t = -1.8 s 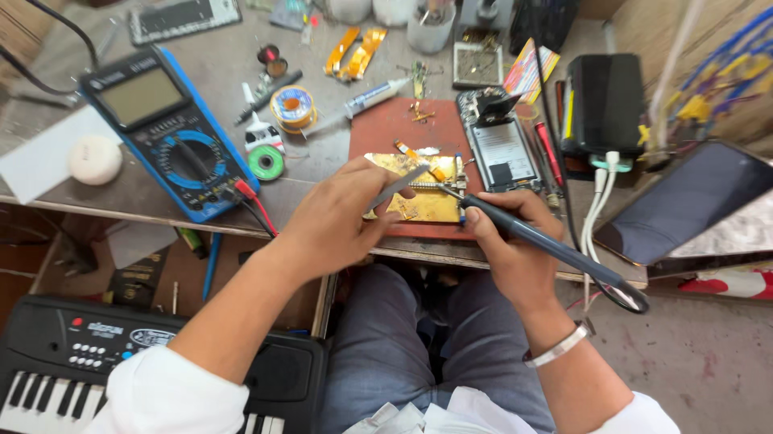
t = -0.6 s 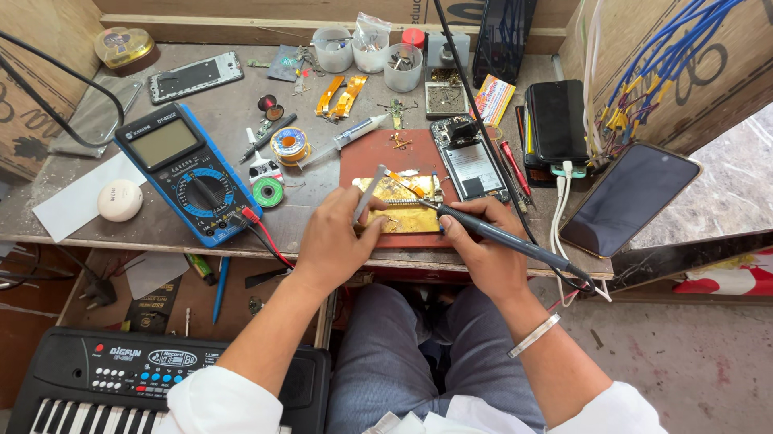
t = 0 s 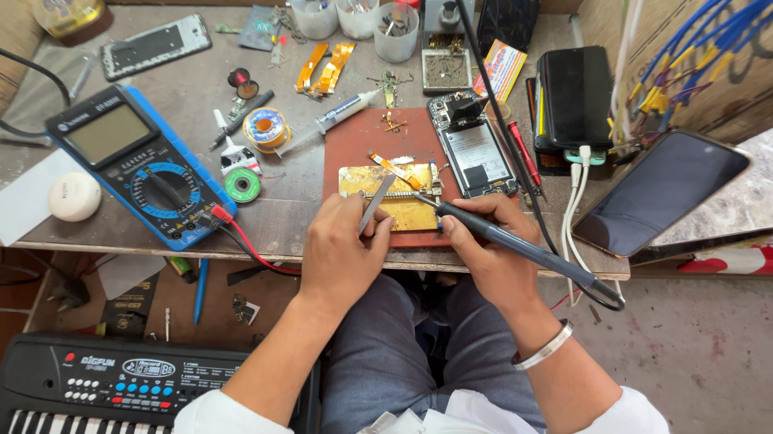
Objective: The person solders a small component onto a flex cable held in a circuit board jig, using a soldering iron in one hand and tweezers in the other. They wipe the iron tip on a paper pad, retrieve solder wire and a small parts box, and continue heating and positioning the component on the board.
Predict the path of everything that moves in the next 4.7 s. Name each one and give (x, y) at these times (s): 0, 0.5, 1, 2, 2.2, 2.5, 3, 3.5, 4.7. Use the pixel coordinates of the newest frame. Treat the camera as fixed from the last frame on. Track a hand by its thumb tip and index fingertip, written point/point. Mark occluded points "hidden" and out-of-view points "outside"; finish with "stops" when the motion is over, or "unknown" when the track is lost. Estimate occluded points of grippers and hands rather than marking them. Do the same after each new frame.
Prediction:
dark-handled soldering iron: (507, 239) (524, 262) (513, 274) (503, 310) (494, 307) (490, 305) (493, 309) (496, 312) (522, 323)
metal tweezers: (374, 205) (298, 211) (336, 256) (364, 251) stops
left hand: (385, 220)/(365, 227) (322, 233)/(322, 217) (369, 255)/(346, 229) (376, 265)/(357, 248) stops
right hand: (446, 220)/(457, 206) (461, 244)/(472, 225) (480, 273)/(500, 242) (508, 330)/(495, 281) (501, 321)/(488, 280) (498, 319)/(486, 281) (496, 322)/(488, 282) (498, 330)/(488, 282) (524, 311)/(518, 293)

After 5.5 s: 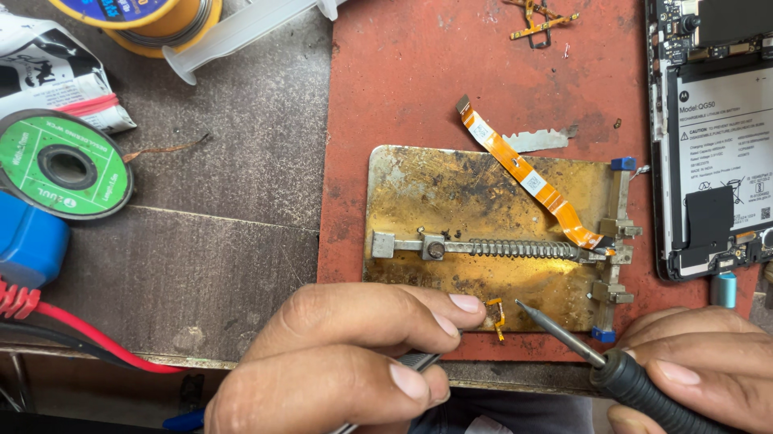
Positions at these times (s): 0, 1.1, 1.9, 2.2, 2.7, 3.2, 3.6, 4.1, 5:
dark-handled soldering iron: (658, 404) (735, 336) (744, 339) (741, 349) (762, 378) outside outside (719, 433) outside
metal tweezers: (411, 365) (453, 208) (461, 191) (451, 198) (467, 217) (334, 346) outside outside (448, 418)
tiny orange flex cable piece: (499, 317) (497, 290) (485, 267) (481, 270) (505, 291) (516, 322) (519, 323) (516, 316) (514, 314)
left hand: (448, 394)/(399, 369) (495, 280)/(433, 250) (465, 259)/(430, 232) (449, 253)/(436, 227) (465, 274)/(441, 255) (449, 363)/(447, 336) (502, 408)/(472, 409) (511, 401)/(472, 409) (513, 399)/(481, 410)
right hand: (613, 406)/(653, 356) (615, 269)/(640, 234) (609, 265)/(635, 238) (610, 277)/(639, 246) (614, 293)/(653, 261) (634, 344)/(688, 323) (636, 366)/(714, 335) (602, 365)/(686, 348) (584, 370)/(657, 358)

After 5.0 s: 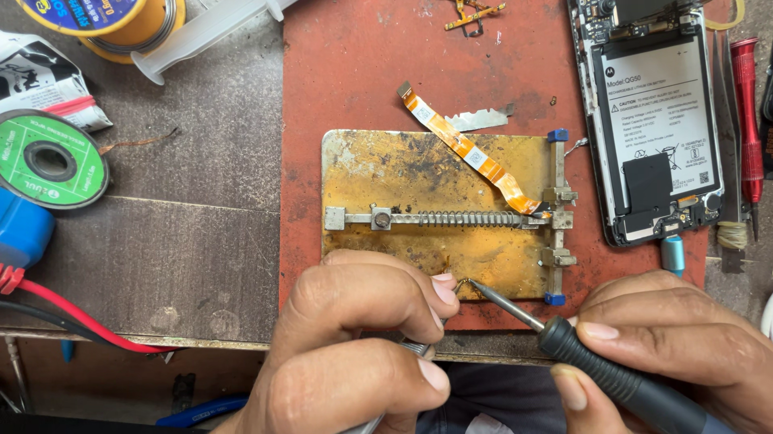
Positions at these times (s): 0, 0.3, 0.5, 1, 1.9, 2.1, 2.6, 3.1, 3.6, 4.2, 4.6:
dark-handled soldering iron: (658, 398) (654, 396) (653, 395) (651, 397) (671, 398) (699, 397) (733, 325) outside outside outside (692, 382)
metal tweezers: (396, 380) (399, 378) (400, 378) (400, 380) (398, 378) (335, 415) (333, 300) (356, 209) (374, 202) (352, 222) (327, 314)
left hand: (466, 366)/(416, 363) (456, 381)/(416, 369) (460, 379)/(422, 366) (456, 376)/(421, 367) (455, 374)/(411, 368) (446, 347)/(403, 347) (402, 284)/(401, 301) (414, 222)/(416, 208) (422, 220)/(429, 205) (412, 235)/(415, 223) (418, 296)/(399, 294)
right hand: (549, 345)/(610, 324) (544, 349)/(599, 324) (546, 348)/(599, 322) (550, 353)/(600, 323) (572, 353)/(626, 325) (591, 342)/(650, 314) (599, 248)/(634, 223) (675, 155)/(728, 142) outside outside (576, 296)/(625, 255)

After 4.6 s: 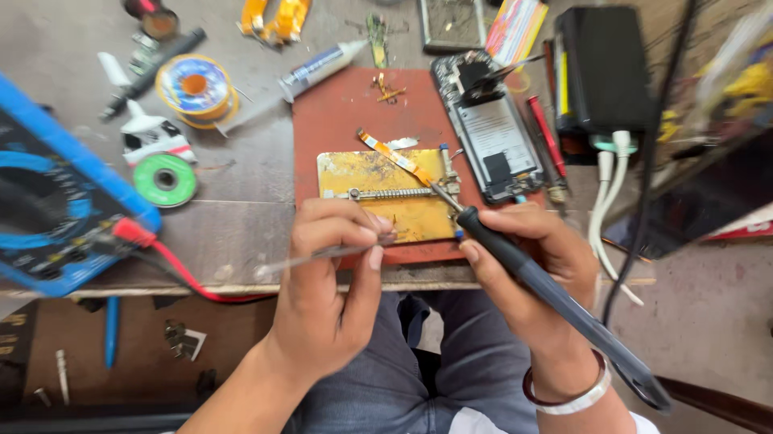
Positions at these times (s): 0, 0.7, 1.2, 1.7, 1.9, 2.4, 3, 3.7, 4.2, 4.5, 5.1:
dark-handled soldering iron: (541, 283) (530, 297) (530, 304) (516, 308) stops
metal tweezers: (324, 254) (377, 279) (379, 284) stops
left hand: (374, 247)/(361, 230) (405, 312)/(378, 284) (405, 314)/(382, 286) (407, 313)/(382, 288) (408, 313)/(383, 288) (406, 314)/(380, 290) (409, 315)/(380, 294) (409, 317)/(382, 290) (408, 317)/(382, 293) stops
right hand: (474, 250)/(490, 218) (485, 302)/(508, 255) (484, 309)/(504, 263) (473, 315)/(494, 268) (475, 318)/(496, 269) (475, 316)/(497, 269) (473, 314)/(498, 269) (475, 312)/(498, 268) (473, 318)/(499, 269) (473, 321)/(500, 270) (473, 322)/(506, 271)

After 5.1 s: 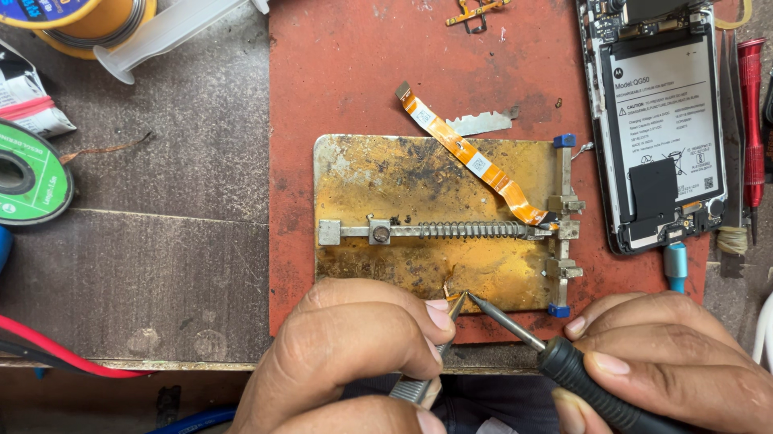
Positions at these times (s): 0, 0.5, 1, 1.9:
dark-handled soldering iron: (626, 411) (624, 412) (632, 413) (642, 413)

